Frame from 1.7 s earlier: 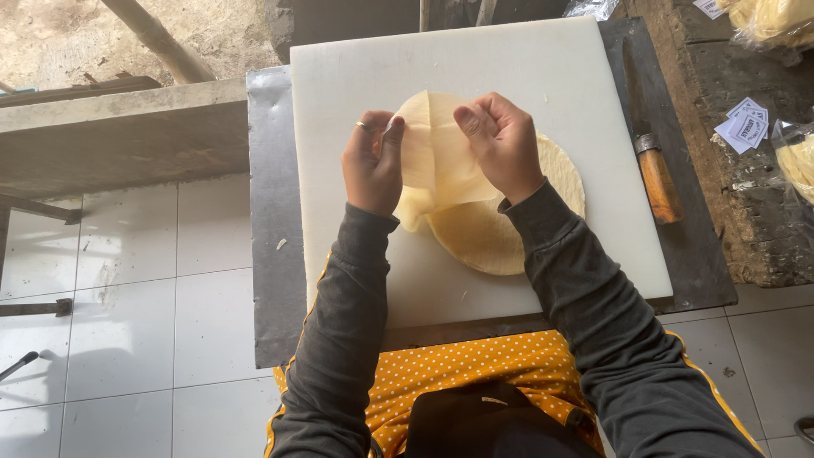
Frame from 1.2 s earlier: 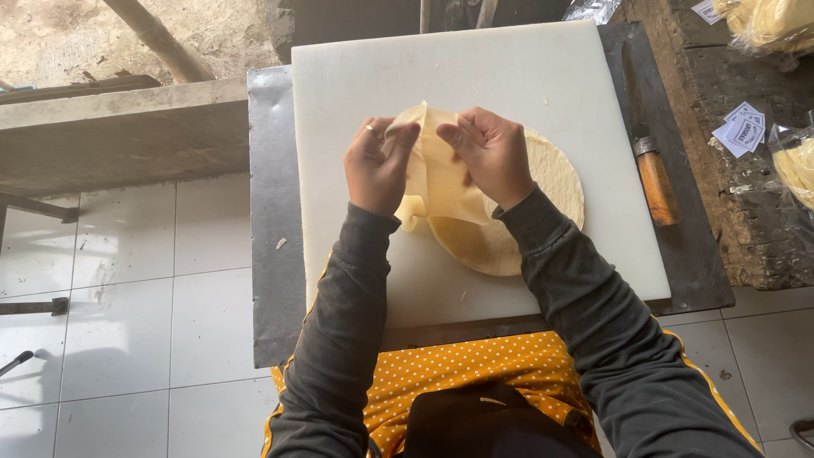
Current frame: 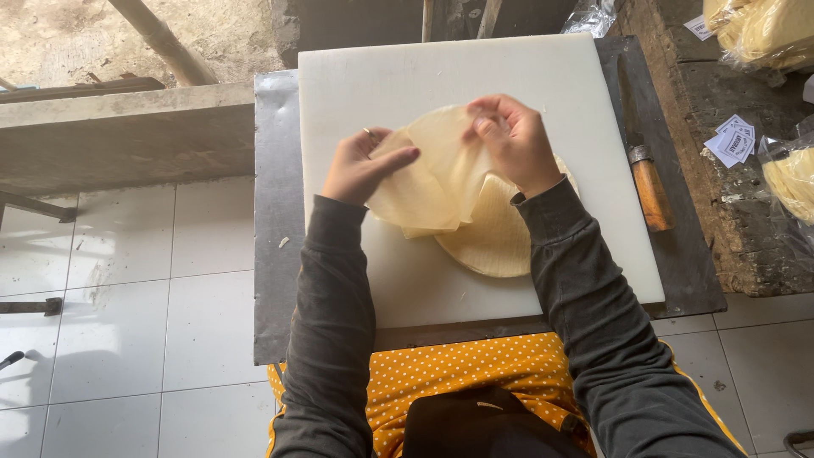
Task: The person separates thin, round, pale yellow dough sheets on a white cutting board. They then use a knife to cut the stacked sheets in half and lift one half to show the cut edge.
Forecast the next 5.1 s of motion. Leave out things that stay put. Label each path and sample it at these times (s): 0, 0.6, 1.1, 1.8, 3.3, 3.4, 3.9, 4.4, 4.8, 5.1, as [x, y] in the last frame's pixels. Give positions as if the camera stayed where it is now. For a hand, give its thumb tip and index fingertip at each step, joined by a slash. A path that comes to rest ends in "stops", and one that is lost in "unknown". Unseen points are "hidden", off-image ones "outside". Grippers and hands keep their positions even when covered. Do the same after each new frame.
thin round pale yellow dough sheet: [448, 159] [457, 179] [465, 144] [551, 140] [510, 209] [509, 205] [510, 206] [509, 198] stops
thin round pale yellow dough sheet: [410, 191] [420, 204] [404, 172] [378, 194] [348, 183] stops
left hand: [411, 154]/[402, 143] [438, 158]/[428, 154] [385, 127]/[383, 124] [344, 142]/[323, 144] [460, 255]/[463, 250] [455, 254]/[458, 250] [453, 260]/[450, 255] [451, 170]/[442, 163] [447, 160]/[440, 162] [450, 164]/[442, 152]
right hand: [481, 122]/[470, 116] [447, 152]/[450, 153] [484, 113]/[487, 125] [575, 94]/[568, 94] [572, 261]/[563, 253] [567, 264]/[563, 255] [561, 265]/[558, 258] [579, 175]/[591, 162] [574, 165]/[582, 167] [576, 160]/[584, 162]

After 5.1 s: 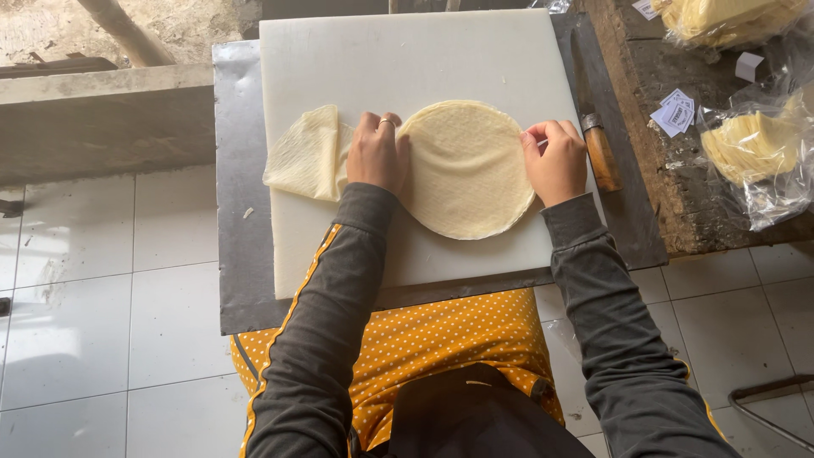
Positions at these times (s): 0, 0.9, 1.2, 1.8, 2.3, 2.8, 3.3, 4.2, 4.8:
thin round pale yellow dough sheet: [309, 156] [298, 168] [331, 166] [358, 231] [395, 353] [458, 355] [494, 307] [468, 170] [470, 174]
left hand: [406, 137]/[398, 126] [384, 150]/[336, 117] [333, 143]/[321, 140] [334, 255]/[315, 234] [384, 381]/[357, 340] [427, 367]/[440, 358] [434, 276]/[431, 273] [405, 145]/[400, 112] [444, 161]/[442, 116]
right hand: [523, 133]/[530, 135] [459, 192]/[458, 135] [464, 184]/[464, 145] [427, 298]/[439, 233] [453, 347]/[453, 337] [516, 376]/[536, 383] [564, 261]/[562, 242] [520, 131]/[528, 105] [495, 137]/[503, 102]

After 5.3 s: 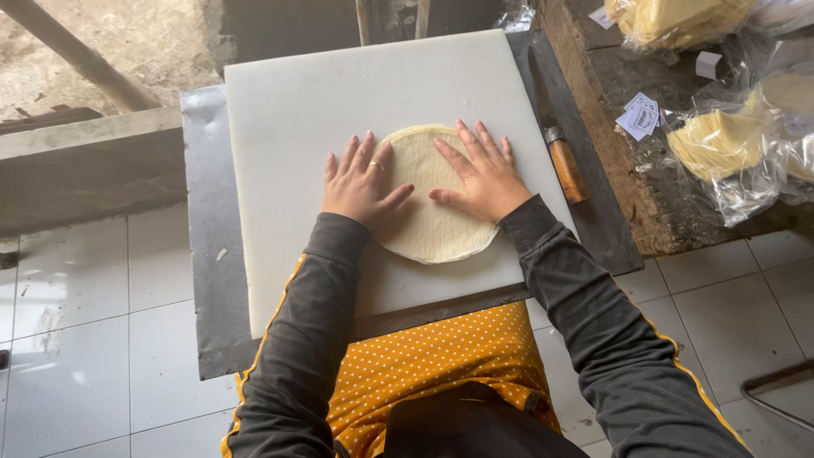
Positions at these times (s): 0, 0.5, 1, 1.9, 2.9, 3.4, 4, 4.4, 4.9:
thin round pale yellow dough sheet: [430, 193] [422, 194] [413, 194] [413, 194] hidden hidden hidden hidden hidden
white cutting board: [392, 172] [377, 177] [361, 171] stops
knife with wooden handle: [552, 131] [552, 131] [552, 131] [568, 130] [448, 214] [447, 213] [435, 213] stops
left hand: [408, 188]/[384, 144] [396, 198]/[352, 154] [450, 222]/[444, 169] [433, 216]/[411, 152] [290, 130]/[299, 121] [292, 128]/[301, 121] [377, 172]/[380, 152] [391, 188]/[396, 154] [395, 188]/[398, 155]
right hand: [431, 199]/[436, 143] [419, 198]/[416, 141] [529, 130]/[568, 92] [557, 158]/[578, 151] [448, 250]/[472, 240] [443, 250]/[468, 248] [435, 247]/[463, 216] stops

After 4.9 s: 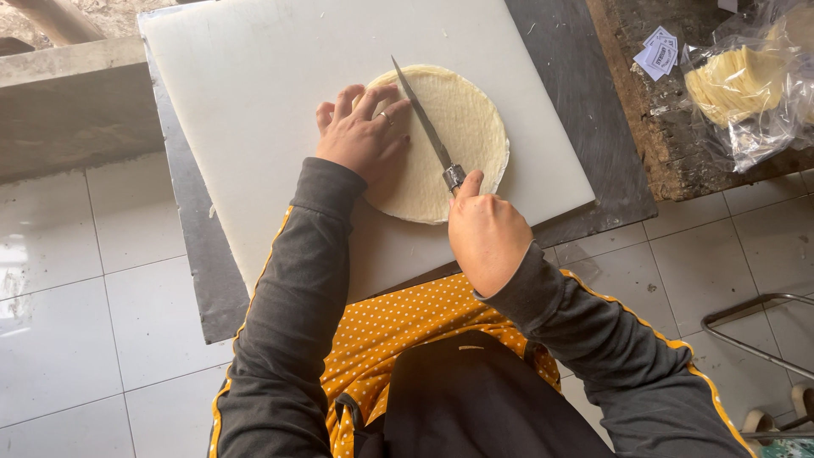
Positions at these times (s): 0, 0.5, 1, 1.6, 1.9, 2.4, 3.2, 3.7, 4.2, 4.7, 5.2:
knife with wooden handle: [449, 167] [445, 167] [444, 167] [440, 170] [437, 169] [438, 170] [430, 166] [420, 158] [424, 157] [428, 171] [423, 184]
left hand: [404, 142]/[407, 104] [404, 143]/[403, 104] [397, 135]/[400, 105] [259, 77]/[266, 65] [263, 76]/[269, 68] [290, 76]/[289, 68] [402, 138]/[392, 103] [408, 142]/[388, 104] [403, 147]/[391, 105] [404, 142]/[390, 104] [400, 140]/[385, 100]
right hand: [452, 204]/[482, 172] [448, 205]/[479, 177] [447, 203]/[476, 174] [450, 202]/[475, 170] [453, 204]/[471, 168] [456, 206]/[474, 168] [446, 195]/[454, 153] [441, 189]/[447, 145] [445, 185]/[451, 141] [441, 205]/[455, 159] [435, 216]/[443, 169]

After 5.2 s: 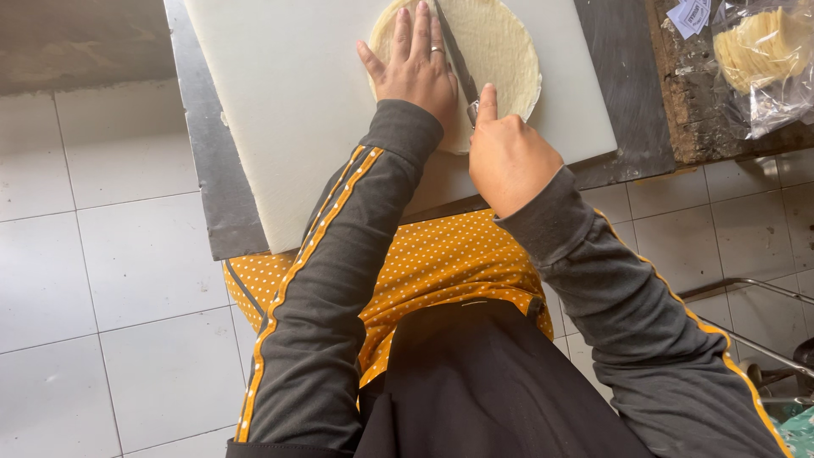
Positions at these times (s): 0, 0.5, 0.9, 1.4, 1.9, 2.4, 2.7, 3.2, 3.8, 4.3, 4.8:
knife with wooden handle: [472, 99] [479, 88] [481, 102] [480, 117] [479, 117] [491, 117] [492, 125] [489, 127] [487, 131] stops
left hand: [440, 64]/[430, 16] [445, 61]/[433, 14] [445, 60]/[433, 12] [444, 68]/[433, 17] [449, 60]/[438, 12] [459, 87]/[449, 43] [455, 85]/[446, 43] [453, 84]/[440, 42] stops
right hand: [481, 136]/[496, 85] [485, 129]/[506, 75] [486, 144]/[508, 88] [483, 156]/[502, 102] [494, 155]/[508, 101] [491, 158]/[516, 102] [494, 165]/[518, 108] [491, 167]/[514, 114] [488, 171]/[512, 126] [505, 174]/[516, 138] [500, 158]/[510, 147]

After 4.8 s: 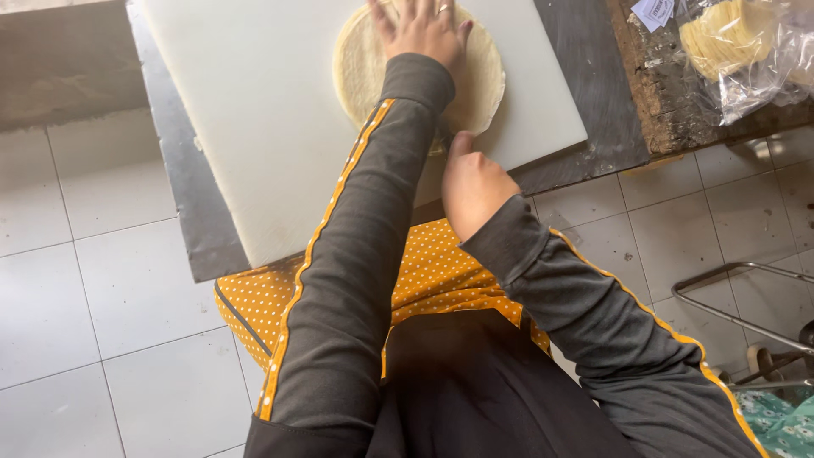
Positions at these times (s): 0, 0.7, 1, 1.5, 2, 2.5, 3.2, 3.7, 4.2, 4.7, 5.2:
knife with wooden handle: [445, 134] [444, 122] [448, 121] [446, 125] [443, 126] [452, 147] [454, 151] [451, 157] [449, 148] [455, 158] [456, 167]
right hand: [463, 158]/[472, 147] [463, 154]/[475, 132] [463, 150]/[476, 134] [473, 170]/[479, 134] [464, 175]/[478, 140] [476, 181]/[482, 166] [479, 190]/[484, 168] [472, 193]/[482, 167] [467, 183]/[477, 160] [476, 191]/[482, 171] [476, 201]/[482, 179]

